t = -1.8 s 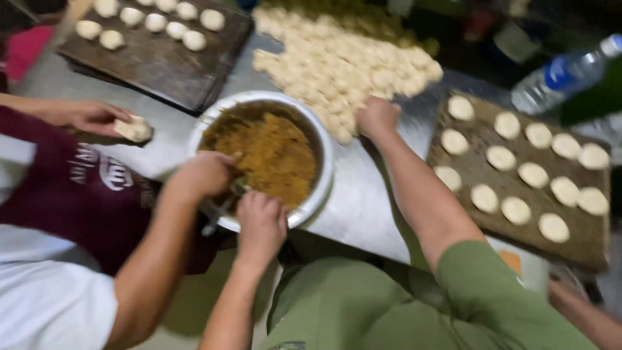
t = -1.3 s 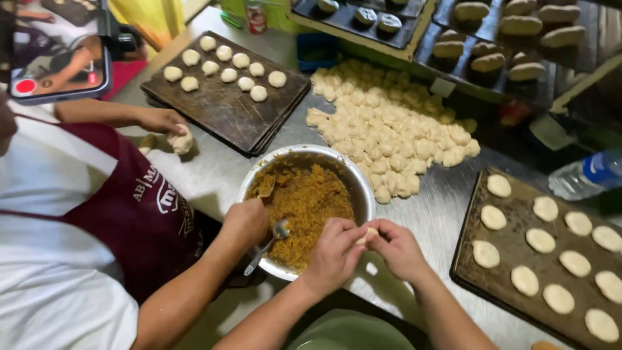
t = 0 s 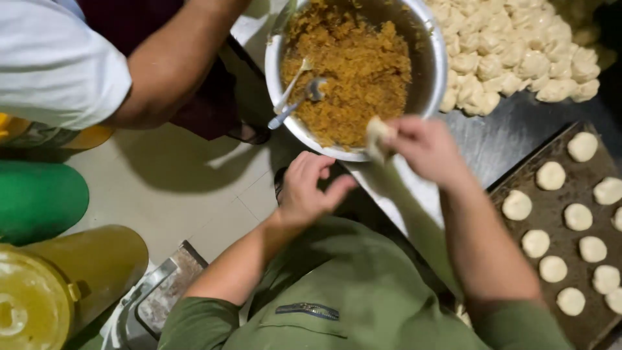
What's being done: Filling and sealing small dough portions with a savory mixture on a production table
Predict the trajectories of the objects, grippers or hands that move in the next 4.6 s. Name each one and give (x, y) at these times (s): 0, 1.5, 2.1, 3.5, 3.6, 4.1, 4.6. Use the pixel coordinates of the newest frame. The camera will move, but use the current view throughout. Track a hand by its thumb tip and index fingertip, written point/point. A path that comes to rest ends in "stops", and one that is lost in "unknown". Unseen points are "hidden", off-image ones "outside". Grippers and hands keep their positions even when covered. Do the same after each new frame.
filled dough round: (379, 139) (438, 153) (436, 206) (486, 208) (558, 227) outside (592, 320)
left hand: (354, 182)/(332, 161) (429, 146)/(433, 136) (426, 216)/(436, 199) (412, 194)/(422, 181) (421, 201)/(426, 191) (469, 213)/(482, 199) (489, 207)/(479, 173)
right hand: (386, 139)/(381, 134) (442, 152)/(448, 137) (442, 209)/(446, 201) (477, 214)/(496, 203) (548, 232)/(581, 227) outside outside/(579, 323)

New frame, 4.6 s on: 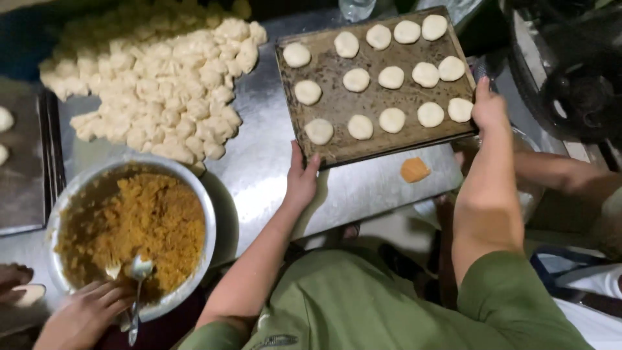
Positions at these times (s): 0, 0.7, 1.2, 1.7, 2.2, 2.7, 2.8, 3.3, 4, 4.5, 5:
metal baking tray with dough rounds: (377, 87) (363, 89) stops
left hand: (315, 156)/(292, 143) (330, 153)/(320, 129) (354, 120)/(347, 87) (359, 109)/(348, 82) (347, 68)/(335, 45) (323, 55)/(292, 41) (320, 52)/(294, 38) (396, 101)/(383, 73) (421, 144)/(415, 109) (398, 177)/(384, 139) (232, 289)/(201, 272)
right hand: (483, 76)/(477, 99) (326, 166)/(331, 127) (349, 164)/(363, 124) (356, 110)/(363, 85) (346, 67)/(350, 46) (374, 53)/(388, 24) (379, 45)/(386, 18) (409, 50)/(420, 19) (404, 94)/(422, 70) (414, 126)/(427, 97) (379, 141)/(384, 106)

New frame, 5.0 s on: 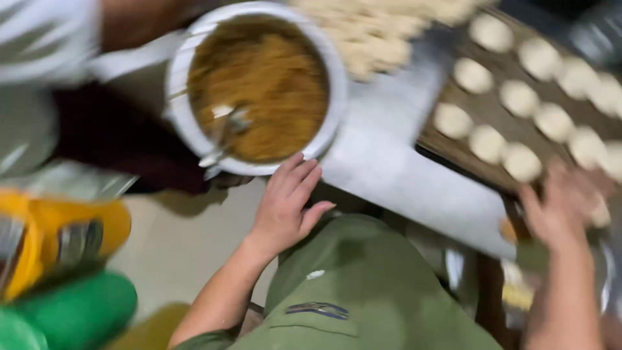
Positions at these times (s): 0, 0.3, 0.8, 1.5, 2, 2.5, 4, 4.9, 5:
metal fork: (217, 134) (217, 134) (211, 122) (331, 120) (309, 152) (423, 125) (548, 27) (564, 107) (579, 108)
left hand: (331, 204)/(320, 170) (209, 171)/(187, 160) (188, 165)/(193, 181) (265, 216)/(257, 205) (286, 216)/(283, 202) (291, 214)/(286, 204) (176, 136)/(181, 140) (160, 113)/(171, 111) (167, 140)/(178, 127)
right hand: (523, 184)/(557, 158) (429, 183)/(460, 142) (283, 158)/(270, 157) (341, 159)/(330, 135) (322, 182)/(320, 159) (474, 136)/(459, 130) (609, 5)/(584, 15) outside/(601, 104) outside/(621, 113)

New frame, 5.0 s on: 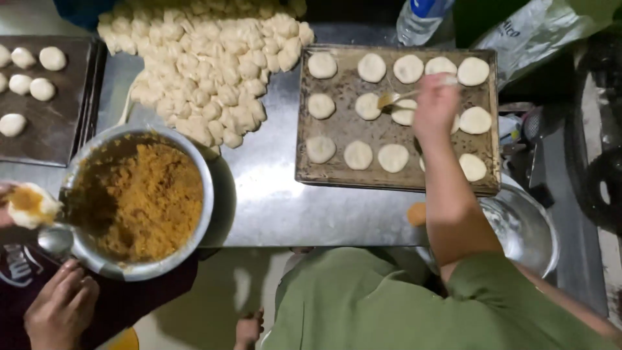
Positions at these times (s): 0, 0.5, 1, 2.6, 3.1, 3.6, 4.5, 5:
metal fork: (408, 94) (401, 148) (432, 161) (541, 123) (504, 117) (443, 109) (473, 61) (500, 78)
left hand: (71, 280)/(78, 263) (100, 245)/(98, 249) (224, 288)/(223, 300) unknown
right hand: (432, 80)/(428, 90) (416, 133)/(412, 141) (458, 148)/(444, 165) (582, 114)/(570, 117) (534, 111)/(527, 112) (474, 96)/(456, 109) (492, 50)/(484, 55) (530, 63)/(522, 75)

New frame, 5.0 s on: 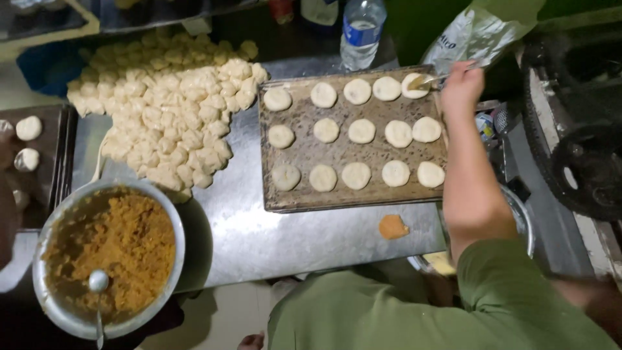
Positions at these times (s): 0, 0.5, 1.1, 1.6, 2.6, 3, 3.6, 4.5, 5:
metal baking tray with dough rounds: (355, 138) (355, 138) (355, 138) (364, 133) (362, 143) (296, 184) outside outside hidden
metal fork: (437, 79) (418, 84) (159, 286) (159, 286) (159, 286) hidden hidden hidden hidden
right hand: (459, 63)/(456, 73) (427, 74)/(426, 80) (236, 224)/(233, 208) (453, 162)/(461, 168) (461, 163)/(461, 170) (462, 157)/(427, 155) (428, 178)/(407, 157) (427, 145)/(419, 132) (439, 227)/(440, 214)

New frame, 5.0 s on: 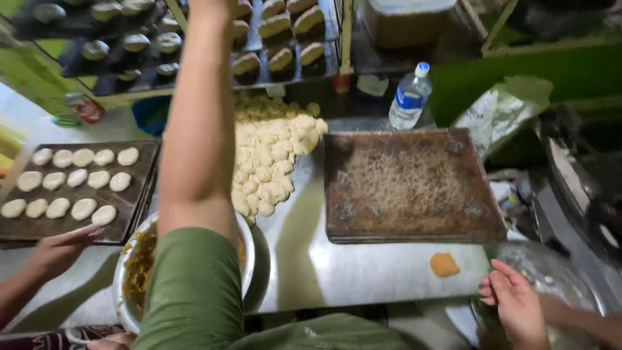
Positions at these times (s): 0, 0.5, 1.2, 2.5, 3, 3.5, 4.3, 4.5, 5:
small dough portion: hidden hidden hidden (336, 271) (323, 288) (275, 311) (265, 318) (282, 312) outside
right hand: (494, 275)/(493, 263) (463, 338)/(465, 323) (406, 304)/(418, 285) (354, 262)/(345, 273) (325, 264)/(322, 274) (287, 301)/(285, 295) (270, 312)/(266, 306) (285, 306)/(278, 298) outside

